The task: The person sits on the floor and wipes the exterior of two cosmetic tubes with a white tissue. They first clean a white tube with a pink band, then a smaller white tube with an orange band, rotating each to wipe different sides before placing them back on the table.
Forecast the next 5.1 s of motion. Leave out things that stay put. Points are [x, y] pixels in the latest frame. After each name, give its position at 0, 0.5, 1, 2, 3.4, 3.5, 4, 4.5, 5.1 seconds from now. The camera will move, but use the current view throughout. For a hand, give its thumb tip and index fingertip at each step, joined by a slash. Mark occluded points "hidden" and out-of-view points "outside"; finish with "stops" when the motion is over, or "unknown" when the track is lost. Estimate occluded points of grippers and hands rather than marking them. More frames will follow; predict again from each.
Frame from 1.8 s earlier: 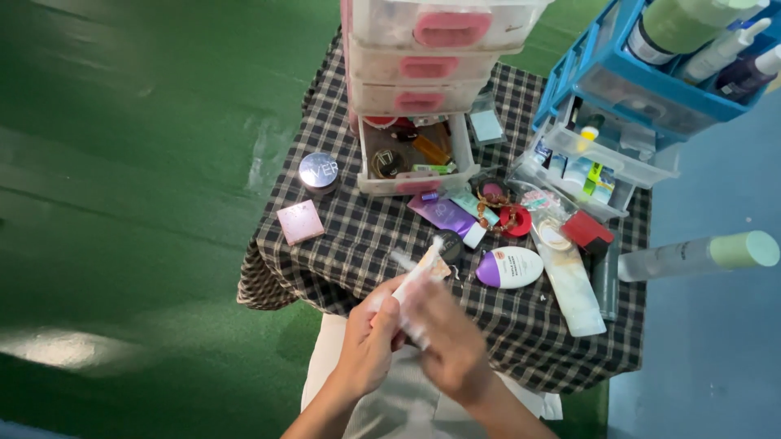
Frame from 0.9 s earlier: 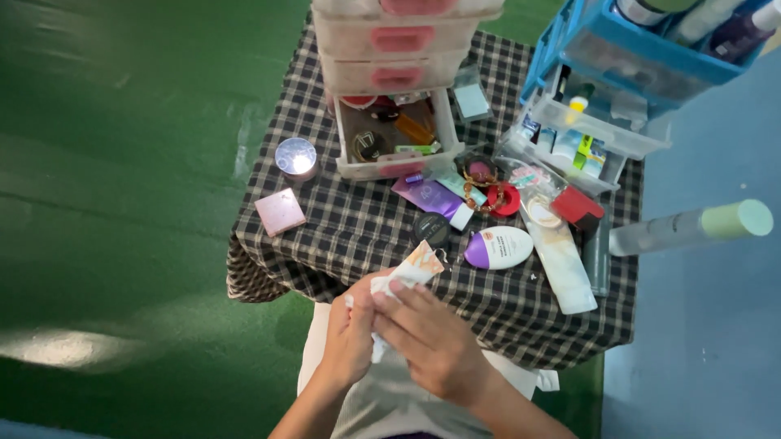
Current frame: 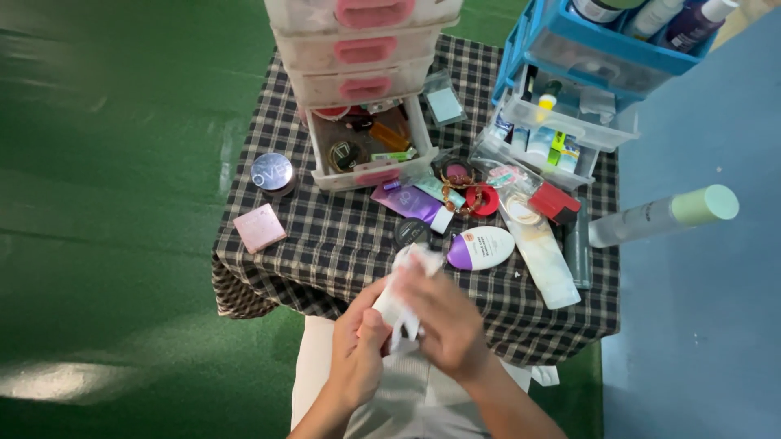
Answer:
white cosmetic tube with orange print and coral cap: [392, 296] [391, 279] [407, 294] [399, 280] [393, 284] [389, 288] [385, 282] [392, 276] [374, 283]
crumpled white tissue: [412, 283] [385, 298] [420, 278] [395, 291] [407, 287] [419, 279] [404, 283] [380, 302] [399, 283]
left hand: [372, 311]/[402, 280] [350, 316]/[380, 274] [409, 329]/[410, 280] [383, 311]/[391, 281] [379, 317]/[393, 279] [380, 322]/[389, 279] [374, 313]/[383, 276] [370, 311]/[386, 278] [358, 310]/[375, 279]
right hand: [400, 352]/[400, 286] [392, 344]/[371, 321] [429, 278]/[419, 262] [403, 336]/[384, 302] [404, 334]/[384, 305] [417, 317]/[410, 275] [408, 319]/[388, 288] [390, 338]/[373, 306] [397, 316]/[384, 288]

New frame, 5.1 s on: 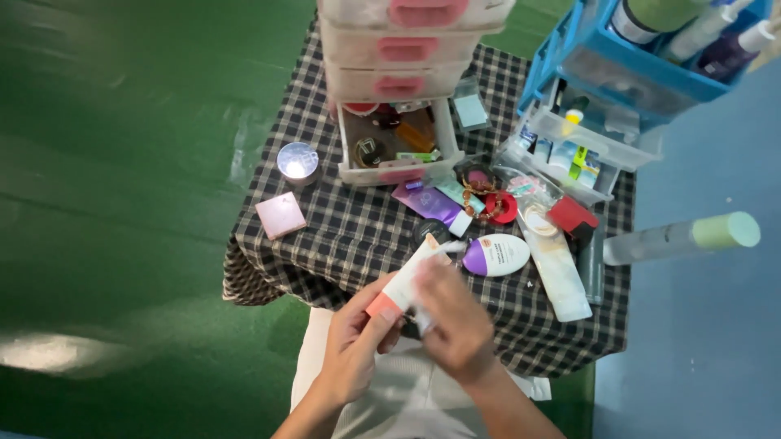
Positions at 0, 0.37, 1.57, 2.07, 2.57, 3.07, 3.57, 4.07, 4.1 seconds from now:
white cosmetic tube with orange print and coral cap: [406, 280] [403, 283] [413, 288] [420, 280] [413, 283] [424, 293] [432, 306] stops
crumpled white tissue: [432, 283] [434, 284] [444, 276] [408, 307] [453, 274] [472, 290] [461, 311] [482, 301] [483, 301]
left hand: [391, 306]/[406, 277] [389, 306]/[407, 277] [398, 315]/[412, 283] [399, 315]/[412, 284] [398, 310]/[411, 279] [416, 321]/[419, 292] [432, 331]/[434, 319] [434, 328]/[413, 293] [434, 328]/[414, 294]
right hand: [428, 316]/[416, 286] [432, 290]/[433, 262] [449, 299]/[440, 275] [423, 346]/[402, 309] [457, 281]/[468, 249] [451, 279]/[452, 261] [485, 293]/[449, 266] [455, 293]/[459, 293] [455, 294]/[459, 293]

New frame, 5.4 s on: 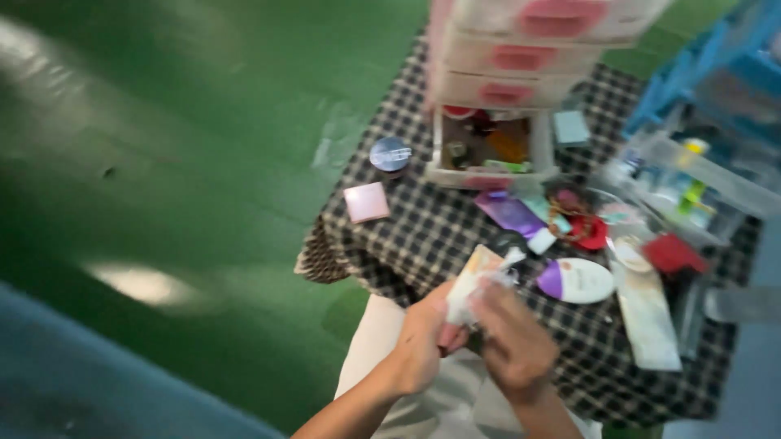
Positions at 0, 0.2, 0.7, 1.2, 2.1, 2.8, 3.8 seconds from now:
white cosmetic tube with orange print and coral cap: [467, 290] [454, 286] [440, 282] [454, 300] [483, 297] [477, 292] [478, 310]
crumpled white tissue: [486, 285] [458, 293] [452, 282] [487, 275] [502, 285] stops
left hand: [441, 296]/[478, 295] [431, 289]/[472, 285] [411, 291]/[458, 284] [424, 298]/[461, 329] [480, 320]/[481, 273] [467, 313]/[484, 282] [474, 327]/[486, 292]
right hand: [501, 328]/[475, 303] [458, 351]/[434, 325] [452, 343]/[433, 312] [490, 305]/[473, 287] [526, 282]/[510, 257] [507, 331]/[504, 302] [516, 306]/[501, 287]

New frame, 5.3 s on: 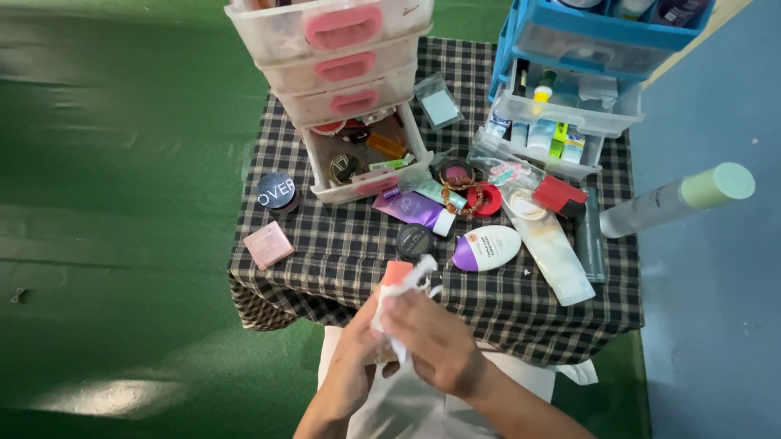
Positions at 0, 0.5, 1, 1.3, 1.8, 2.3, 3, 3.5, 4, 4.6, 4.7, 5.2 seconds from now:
white cosmetic tube with orange print and coral cap: [389, 300] [405, 321] [368, 309] [371, 296] [348, 309] [335, 306] [348, 305] [333, 294] [356, 295] [328, 302] [338, 309] [350, 302]
crumpled white tissue: [404, 299] [430, 289] [432, 298] [402, 301] [363, 318] [356, 317] [392, 310] [413, 285] [402, 284] [416, 284] [407, 286] [405, 309]
left hand: [382, 325]/[405, 287] [401, 333]/[410, 305] [368, 306]/[400, 302] [352, 294]/[383, 271] [350, 316]/[364, 283] [361, 327]/[351, 293] [385, 323]/[363, 277] [376, 299]/[354, 285] [404, 304]/[374, 288] [370, 301]/[364, 300] [381, 304]/[373, 288] [398, 315]/[383, 302]
right hand: [404, 345]/[387, 321] [425, 289]/[431, 299] [444, 279]/[435, 295] [404, 318]/[414, 279] [377, 324]/[372, 308] [382, 315]/[380, 301] [413, 312]/[420, 297] [425, 293]/[438, 265] [406, 300]/[407, 284] [419, 292]/[430, 273] [414, 297]/[423, 279] [404, 320]/[389, 291]

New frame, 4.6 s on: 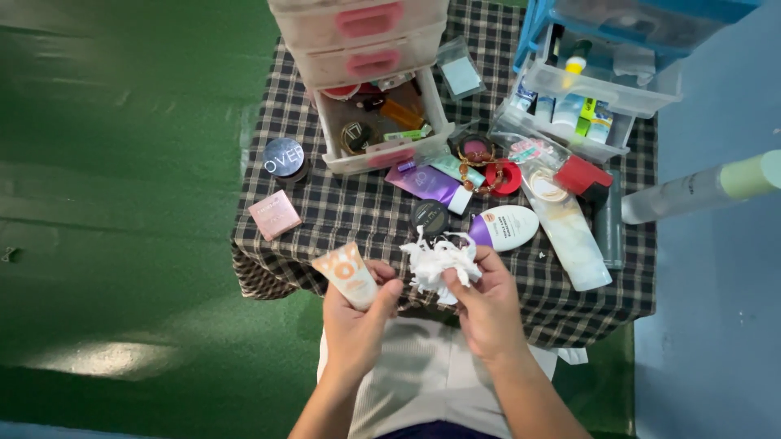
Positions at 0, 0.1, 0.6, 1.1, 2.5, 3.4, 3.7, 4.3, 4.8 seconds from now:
white cosmetic tube with orange print and coral cap: [351, 279] [361, 287] [373, 280] [419, 261] [439, 269] [418, 248] [419, 252] [423, 255] [426, 269]
crumpled white tissue: [441, 265] [432, 266] [431, 290] [411, 281] [427, 279] [449, 239] [449, 230] [417, 248] [459, 230]
left hand: [396, 281]/[389, 279] [406, 284]/[398, 267] [424, 296]/[406, 281] [393, 271]/[416, 242] [436, 296]/[436, 252] [411, 281]/[405, 237] [419, 287]/[405, 243] [415, 287]/[408, 253] [410, 295]/[409, 287]
right hand: [445, 273]/[456, 253] [438, 277]/[447, 259] [430, 301]/[414, 271] [416, 339]/[401, 294] [440, 323]/[425, 294] [441, 296]/[425, 261] [448, 257]/[444, 231] [425, 298]/[405, 269] [472, 246]/[465, 221]

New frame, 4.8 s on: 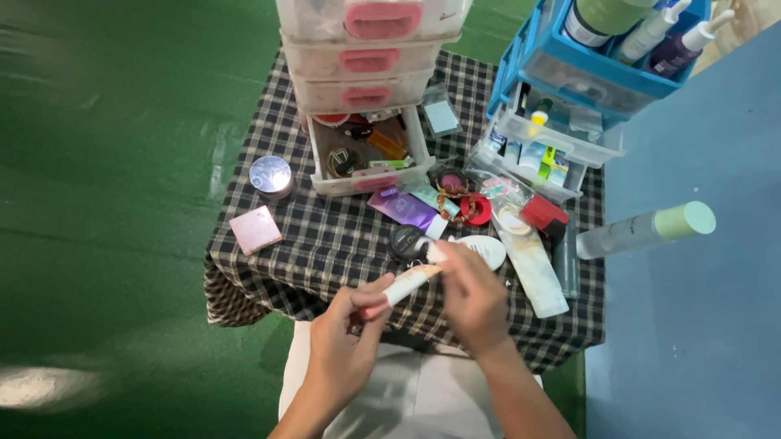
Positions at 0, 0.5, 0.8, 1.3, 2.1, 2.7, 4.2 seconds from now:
white cosmetic tube with orange print and coral cap: [402, 288] [411, 279] [386, 278] [396, 300] [400, 333] [470, 300] [422, 276]
crumpled white tissue: [434, 252] [453, 285] [428, 308] [413, 296] [500, 385] [460, 352] [401, 311]
left hand: [385, 313]/[385, 305] [383, 296]/[366, 265] [393, 307]/[383, 278] [395, 321]/[400, 284] [399, 347]/[417, 331] [452, 308]/[485, 272] [355, 262]/[422, 266]
right hand: [446, 268]/[440, 244] [438, 287]/[445, 268] [411, 308]/[414, 295] [418, 326]/[409, 298] [499, 391]/[494, 352] [478, 383]/[460, 343] [412, 345]/[393, 314]

